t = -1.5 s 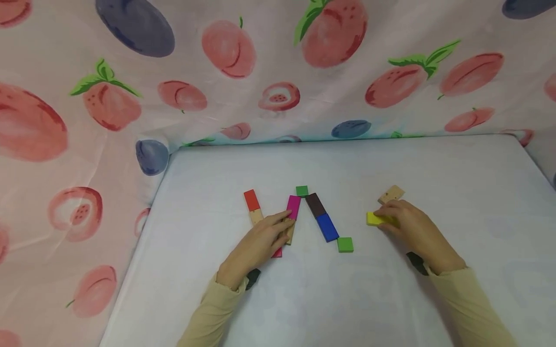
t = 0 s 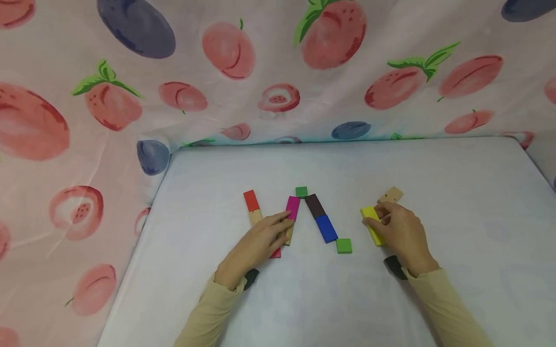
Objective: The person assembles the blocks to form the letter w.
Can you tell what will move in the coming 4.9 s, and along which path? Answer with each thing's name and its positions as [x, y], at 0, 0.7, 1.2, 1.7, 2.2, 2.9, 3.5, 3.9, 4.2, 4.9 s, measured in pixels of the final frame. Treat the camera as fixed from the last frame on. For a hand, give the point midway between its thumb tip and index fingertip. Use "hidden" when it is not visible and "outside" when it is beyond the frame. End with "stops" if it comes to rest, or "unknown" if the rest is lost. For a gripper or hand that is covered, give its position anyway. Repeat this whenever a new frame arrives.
long yellow block: [374, 227] [370, 227] [366, 223] [363, 222] [357, 221] stops
right hand: [371, 217] [371, 215] [369, 214] [368, 213] [364, 212] [362, 213] [369, 206] [375, 198] [378, 195] [385, 194]

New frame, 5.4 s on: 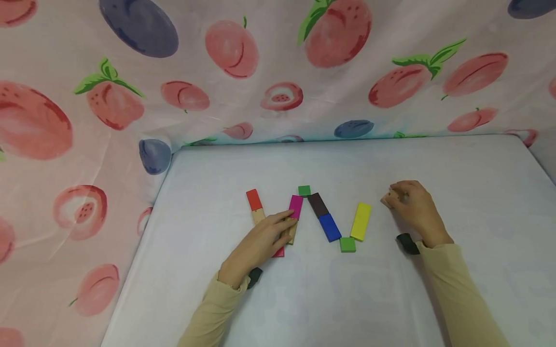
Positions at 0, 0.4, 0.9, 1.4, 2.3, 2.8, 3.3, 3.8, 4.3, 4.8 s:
wooden block with dots: [394, 195] [392, 195] [389, 193] [387, 193] [368, 193] stops
right hand: [389, 193] [388, 193] [384, 192] [381, 192] [364, 192] [362, 193] [361, 194] [362, 194] [364, 194] [367, 190]

